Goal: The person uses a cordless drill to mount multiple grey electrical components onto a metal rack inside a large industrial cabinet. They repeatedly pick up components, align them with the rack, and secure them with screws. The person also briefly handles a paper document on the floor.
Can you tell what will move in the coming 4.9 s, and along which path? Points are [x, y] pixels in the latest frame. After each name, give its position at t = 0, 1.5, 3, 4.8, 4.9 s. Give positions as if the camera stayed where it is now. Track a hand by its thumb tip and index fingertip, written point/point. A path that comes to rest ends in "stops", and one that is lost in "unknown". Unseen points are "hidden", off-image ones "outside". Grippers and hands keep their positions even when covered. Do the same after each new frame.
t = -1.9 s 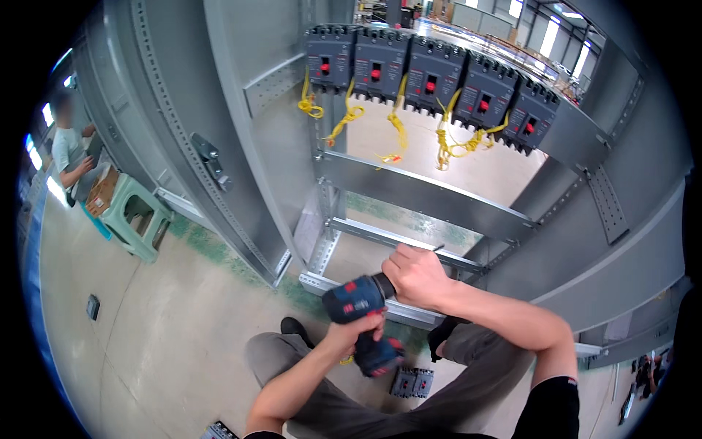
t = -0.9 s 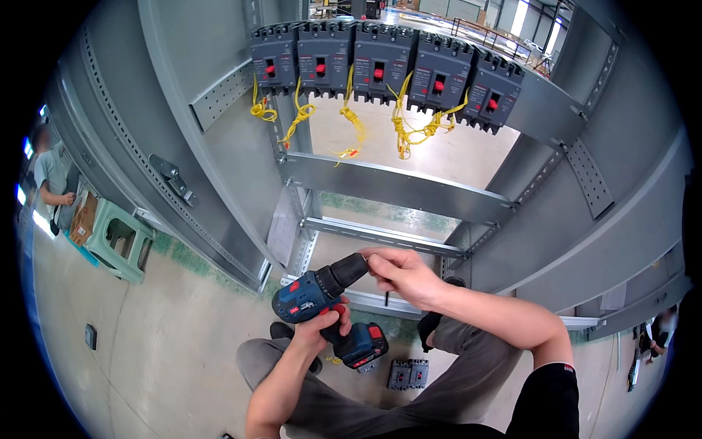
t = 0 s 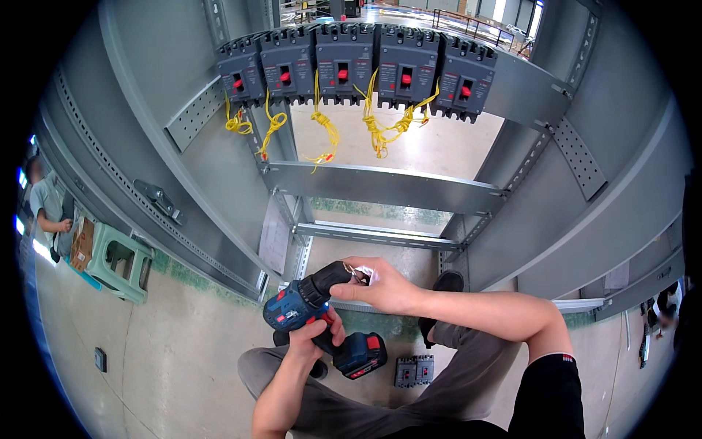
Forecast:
left hand: [321, 324]/[331, 315] [317, 325]/[336, 310] [325, 321]/[336, 310] [314, 316]/[313, 310] [312, 319]/[310, 314]
right hand: [334, 293]/[330, 278] [418, 205]/[404, 196] [381, 274]/[366, 257] [401, 270]/[402, 271] [420, 278]/[420, 280]

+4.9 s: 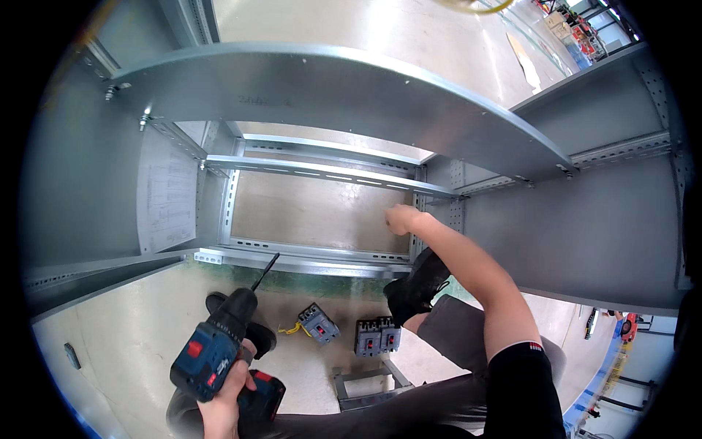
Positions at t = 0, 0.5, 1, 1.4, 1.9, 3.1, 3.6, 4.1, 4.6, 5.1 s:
blue cordless drill: [211, 357] [213, 366] [221, 377] [232, 365] [227, 344] [175, 379] [183, 381] [173, 392] [183, 380] outside
grey circuit breaker with yellow wire: [318, 324] [318, 324] [318, 324] [318, 324] [318, 324] [318, 324] [318, 324] [321, 323] [312, 319] [537, 296]
long thin screw: hidden hidden hidden hidden hidden [317, 302] [329, 261] hidden hidden hidden
left hand: [243, 365]/[237, 351] [242, 372]/[230, 357] [245, 381]/[238, 368] [246, 370]/[240, 358] [232, 355]/[228, 344] [204, 381]/[204, 367] [217, 385]/[207, 367] [201, 393]/[201, 365] [217, 382]/[214, 362] outside
right hand: [392, 225]/[391, 227] [386, 238]/[385, 237] [405, 263]/[407, 260] [405, 260]/[408, 260] [404, 257]/[406, 258] [321, 293]/[319, 293] [332, 264]/[334, 261] [339, 324]/[325, 334] [331, 313]/[312, 319] [515, 287]/[465, 283]

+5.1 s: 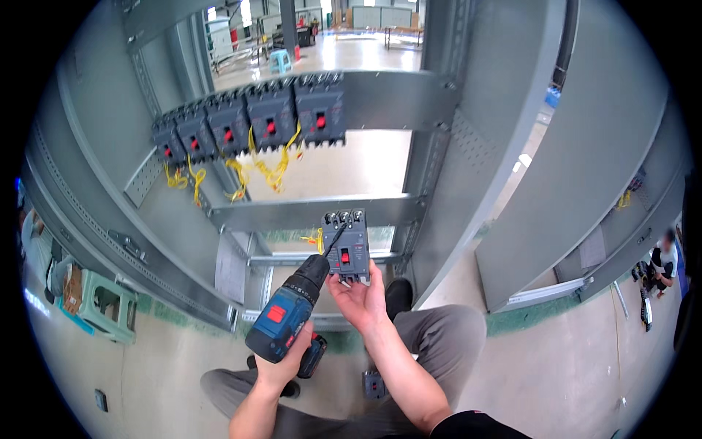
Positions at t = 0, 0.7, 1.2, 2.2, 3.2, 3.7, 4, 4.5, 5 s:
blue cordless drill: [283, 319] [350, 244] [373, 180] [362, 182] [368, 185] [364, 166] [365, 162] [367, 175] [340, 250]
grey circuit breaker with yellow wire: [346, 246] [379, 161] [367, 102] [361, 107] [360, 109] [358, 104] [358, 102] [363, 105] [361, 110]
left hand: [304, 326]/[301, 319] [369, 272]/[354, 256] [379, 206]/[368, 187] [370, 192]/[359, 191] [374, 200]/[364, 197] [374, 196]/[361, 179] [378, 192]/[365, 180] [376, 203]/[364, 189] [357, 256]/[349, 254]
right hand: [369, 261]/[341, 264] [396, 182]/[369, 179] [390, 125]/[356, 123] [382, 123]/[359, 121] [379, 128]/[358, 127] [382, 122]/[357, 122] [382, 123]/[358, 122] [383, 121]/[362, 118] [383, 120]/[365, 115]

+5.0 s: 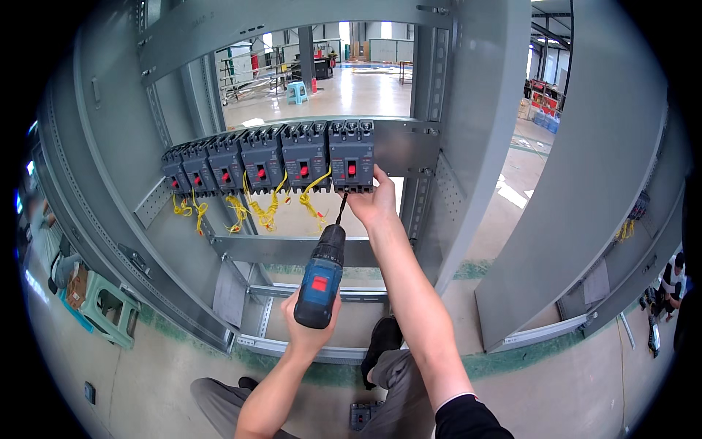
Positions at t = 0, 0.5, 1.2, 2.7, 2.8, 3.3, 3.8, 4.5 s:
blue cordless drill: [320, 288] [325, 279] [337, 274] [335, 231] [341, 225] [349, 214] [341, 218] [391, 258]
left hand: [336, 294]/[329, 292] [338, 282]/[331, 288] [347, 287]/[336, 278] [349, 240]/[342, 238] [351, 234]/[345, 234] [356, 229]/[345, 222] [360, 232]/[348, 233] [400, 293]/[374, 253]

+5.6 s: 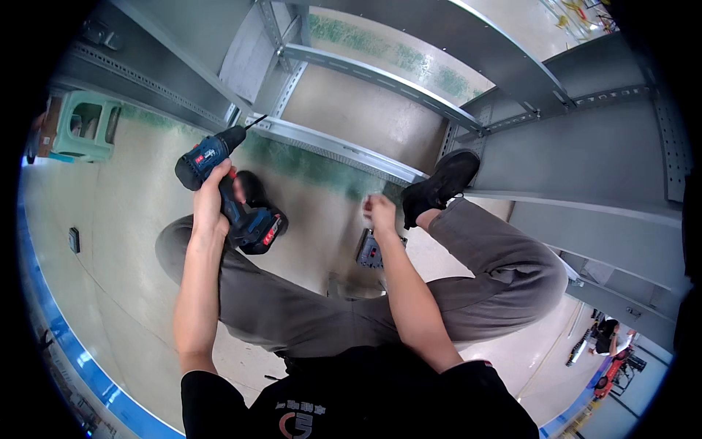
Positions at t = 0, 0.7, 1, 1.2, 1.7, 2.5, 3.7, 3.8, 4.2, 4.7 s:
blue cordless drill: [206, 161] [212, 166] [214, 160] [215, 164] [218, 163] [272, 149] stops
grey circuit breaker with red switch: [367, 250] [367, 250] [372, 244] [364, 224] [363, 215] stops
left hand: [229, 158]/[231, 167] [236, 166]/[241, 172] [239, 166]/[241, 169] [240, 168]/[241, 172] [244, 168]/[245, 173] [280, 168]/[277, 174] [288, 162]/[284, 165] [286, 163]/[282, 166] [287, 166]/[284, 170] [286, 168]/[282, 172]
right hand: [373, 198]/[367, 202] [381, 257]/[382, 262] [363, 259]/[365, 263] [356, 247]/[360, 247] [360, 239]/[359, 237] [308, 200]/[305, 196] [321, 204]/[321, 203] [319, 205]/[318, 204] [326, 216]/[324, 215] [337, 205]/[332, 207]

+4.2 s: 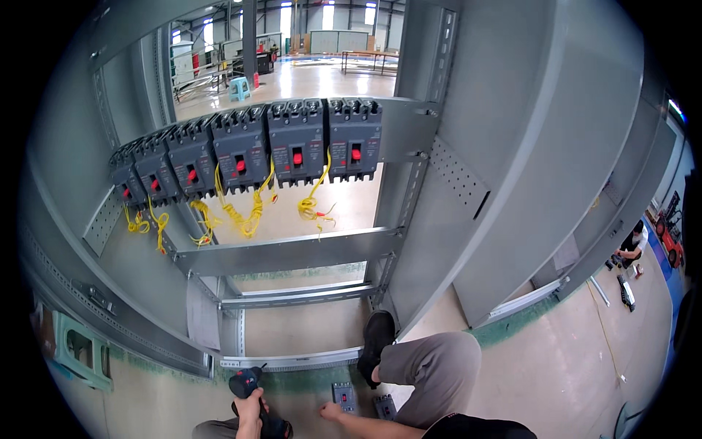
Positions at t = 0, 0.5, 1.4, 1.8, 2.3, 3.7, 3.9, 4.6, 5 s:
blue cordless drill: [246, 383] [244, 384] [235, 393] [237, 393] [223, 394] [214, 398] stops
left hand: [260, 389]/[259, 392] [259, 391]/[258, 394] [254, 395]/[251, 396] [253, 394]/[252, 396] [238, 395]/[250, 392] [229, 394]/[234, 394] stops
right hand: [318, 412]/[316, 412] [318, 401]/[316, 404] [308, 371]/[306, 365] [302, 367]/[305, 364] [288, 321]/[285, 322] [309, 369]/[308, 367] [308, 371]/[307, 369] [330, 364]/[331, 363] [366, 418]/[361, 425]

